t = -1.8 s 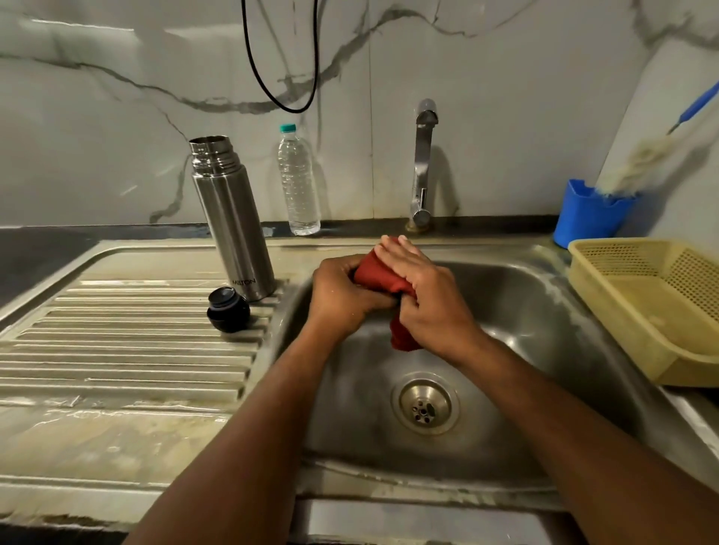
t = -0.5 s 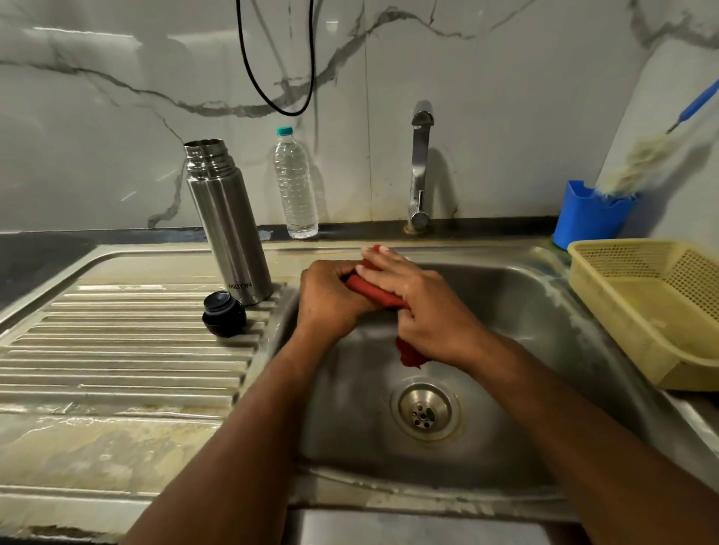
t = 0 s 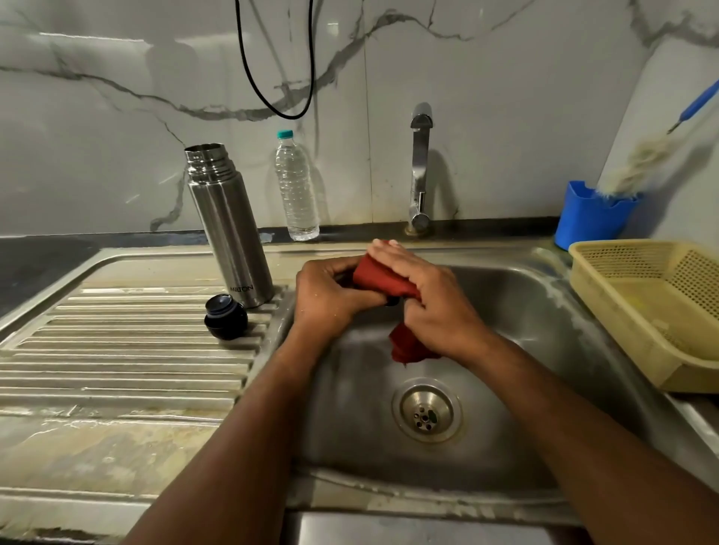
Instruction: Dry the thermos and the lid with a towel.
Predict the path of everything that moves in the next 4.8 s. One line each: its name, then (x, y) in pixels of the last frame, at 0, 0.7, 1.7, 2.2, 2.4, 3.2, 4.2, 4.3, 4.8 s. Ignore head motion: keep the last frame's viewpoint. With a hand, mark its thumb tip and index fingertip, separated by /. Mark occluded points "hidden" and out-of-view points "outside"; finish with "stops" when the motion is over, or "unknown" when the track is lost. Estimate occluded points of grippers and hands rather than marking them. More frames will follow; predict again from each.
red towel: (388, 283) (406, 336) (411, 333) (410, 338) (395, 344) (399, 340) (392, 267) (404, 340) (395, 340)
steel thermos cup lid: hidden (381, 268) (409, 259) (402, 260) (383, 253) (388, 245) (370, 245) (391, 255) (389, 255)
left hand: (392, 298)/(377, 265) (384, 276)/(388, 253) (402, 271)/(401, 252) (392, 262)/(398, 255) (366, 253)/(383, 246) (391, 253)/(385, 241) (378, 249)/(384, 247) (389, 256)/(389, 245) (392, 249)/(392, 243)
right hand: (413, 300)/(376, 240) (406, 306)/(391, 244) (409, 286)/(421, 234) (412, 300)/(419, 239) (398, 303)/(423, 231) (402, 296)/(421, 228) (390, 299)/(408, 218) (400, 291)/(417, 224) (391, 295)/(392, 247)

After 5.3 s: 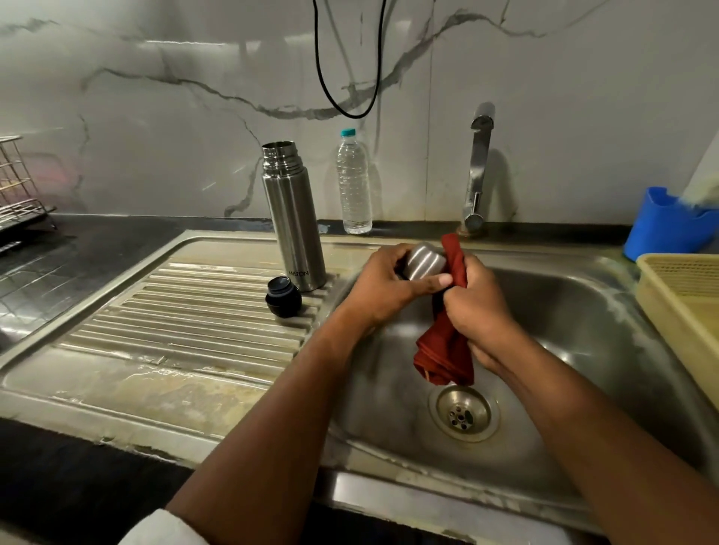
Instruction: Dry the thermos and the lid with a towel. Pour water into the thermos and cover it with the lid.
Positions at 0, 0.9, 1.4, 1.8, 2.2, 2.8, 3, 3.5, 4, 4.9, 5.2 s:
red towel: (444, 337) (431, 307) (426, 307) (444, 316) (438, 320) (455, 290) (485, 270) outside outside (714, 308) (714, 308)
steel thermos cup lid: (424, 263) (274, 329) (270, 332) stops
left hand: (443, 282)/(431, 263) (286, 353)/(271, 323) (352, 306)/(322, 267) (421, 277)/(412, 268) (425, 276)/(423, 279) (405, 252)/(404, 242) (444, 253)/(440, 243) (685, 218)/(715, 197) (715, 280)/outside (412, 201)/(387, 181) (380, 155)/(339, 139)
right hand: (444, 291)/(436, 252) (433, 288)/(433, 268) (426, 288)/(431, 270) (435, 301)/(449, 277) (435, 297)/(439, 276) (483, 286)/(491, 283) (508, 245)/(521, 244) outside outside (441, 234)/(461, 220) (367, 216)/(387, 195)

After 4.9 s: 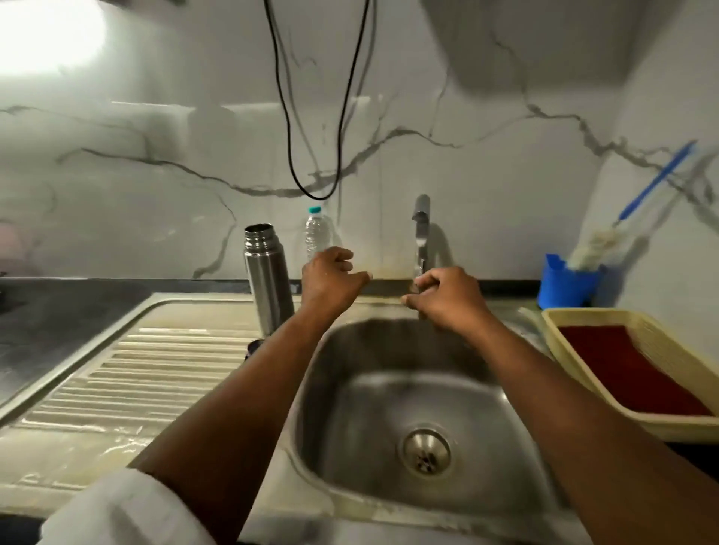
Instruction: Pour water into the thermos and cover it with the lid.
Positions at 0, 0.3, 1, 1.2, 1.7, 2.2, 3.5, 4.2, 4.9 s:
clear plastic water bottle: (318, 236) (318, 236) (334, 252) (350, 264) (407, 333) (395, 342) (403, 342) (405, 339) (401, 344)
teal bottle cap: (315, 209) (315, 209) (330, 206) (342, 212) (409, 269) (387, 282) (388, 298) (346, 292) (249, 448)
left hand: (373, 273)/(351, 255) (344, 231)/(309, 217) (342, 244)/(324, 230) (365, 255)/(340, 241) (412, 333)/(404, 297) (383, 291)/(389, 280) (385, 302)/(390, 280) (351, 305)/(343, 287) (247, 465)/(255, 428)
right hand: (397, 300)/(412, 287) (334, 280)/(350, 261) (322, 272)/(344, 253) (336, 290)/(359, 263) (381, 361)/(388, 328) (375, 366)/(383, 343) (378, 352)/(395, 327) (380, 350)/(397, 329) (376, 354)/(390, 327)

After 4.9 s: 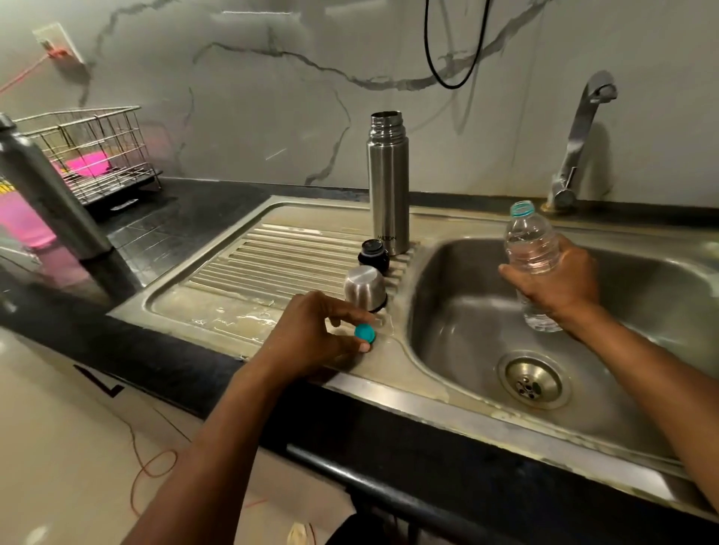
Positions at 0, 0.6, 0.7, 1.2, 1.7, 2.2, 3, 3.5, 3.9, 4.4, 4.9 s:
clear plastic water bottle: (534, 261) (533, 264) (534, 260) (550, 251) (617, 211) (625, 202) (624, 97) (607, 96) (615, 85) (614, 83) (619, 87)
steel thermos flask: (389, 185) (389, 185) (389, 185) (430, 187) (495, 279) (497, 267) (511, 263) (509, 260) (507, 258) stops
left hand: (364, 346)/(373, 316) (391, 252)/(375, 214) (410, 220)/(374, 173) (458, 198)/(423, 171) (512, 303)/(496, 257) (514, 298)/(498, 248) (532, 289)/(511, 241) (533, 286)/(511, 237) (533, 282)/(507, 236) stops
right hand: (500, 268)/(521, 241) (500, 269)/(519, 245) (500, 269)/(521, 243) (517, 260)/(536, 240) (583, 240)/(614, 209) (633, 213)/(606, 174) (613, 112)/(601, 110) (605, 106)/(576, 100) (609, 89)/(578, 86) (601, 97)/(590, 92) (609, 100)/(602, 94)

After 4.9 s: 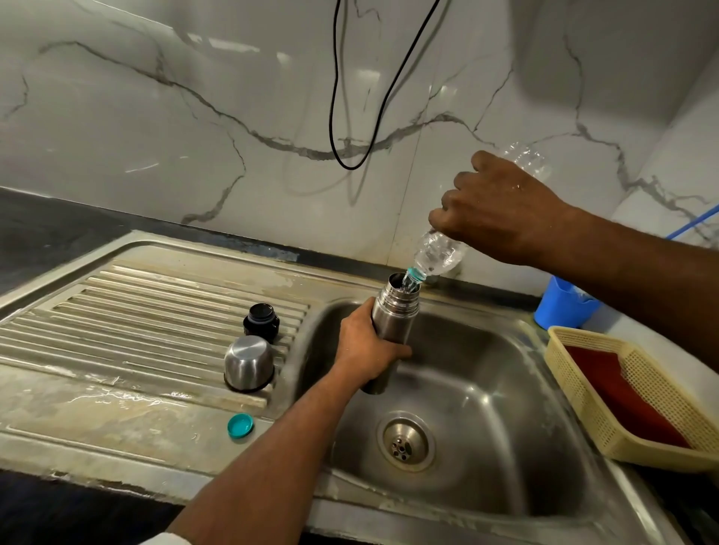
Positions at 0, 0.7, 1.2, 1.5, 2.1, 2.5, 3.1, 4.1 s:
clear plastic water bottle: (475, 214) (455, 190) (460, 197) (472, 194) (485, 195) (477, 246) (452, 336) (434, 343)
steel thermos flask: (390, 331) (390, 332) (390, 332) (389, 332) (385, 333) (384, 334) (378, 318) (290, 249)
left hand: (410, 353)/(389, 310) (410, 352)/(390, 311) (409, 352)/(389, 312) (408, 352)/(387, 310) (404, 352)/(383, 310) (403, 352)/(382, 312) (399, 336)/(376, 297) (314, 260)/(289, 229)
right hand: (469, 221)/(465, 216) (463, 184)/(451, 179) (465, 191)/(451, 190) (474, 190)/(459, 186) (485, 189)/(470, 185) (497, 249)/(481, 217) (425, 354)/(439, 342) (410, 362)/(427, 350)

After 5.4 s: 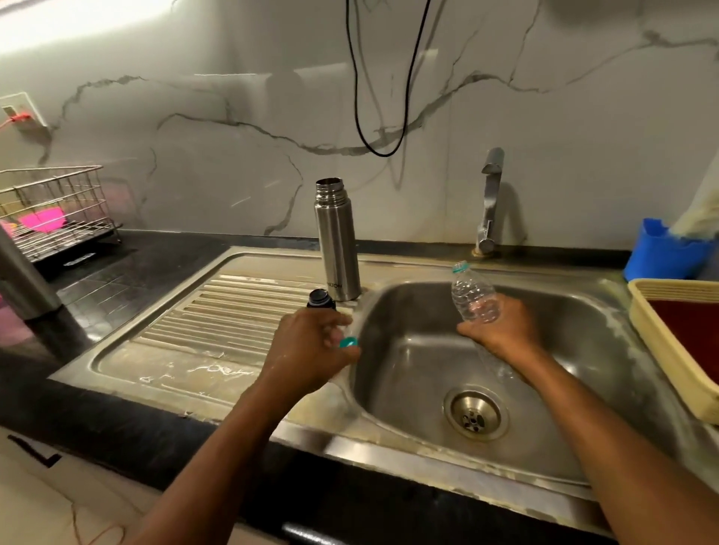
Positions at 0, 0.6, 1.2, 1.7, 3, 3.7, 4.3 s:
clear plastic water bottle: (479, 309) (466, 312) (468, 309) (466, 307) (462, 300) (445, 311) (431, 224)
teal bottle cap: (349, 343) (423, 267) (439, 270) (444, 272) hidden hidden (430, 171)
left hand: (357, 349)/(353, 327) (428, 273)/(421, 266) (447, 275)/(439, 269) (442, 273)/(434, 271) (445, 266)/(442, 277) (424, 265)/(420, 270) (416, 264)/(402, 256)
right hand: (456, 331)/(470, 316) (448, 340)/(462, 319) (446, 333)/(471, 314) (447, 329)/(475, 311) (448, 324)/(480, 291) (433, 339)/(447, 302) (416, 235)/(445, 218)

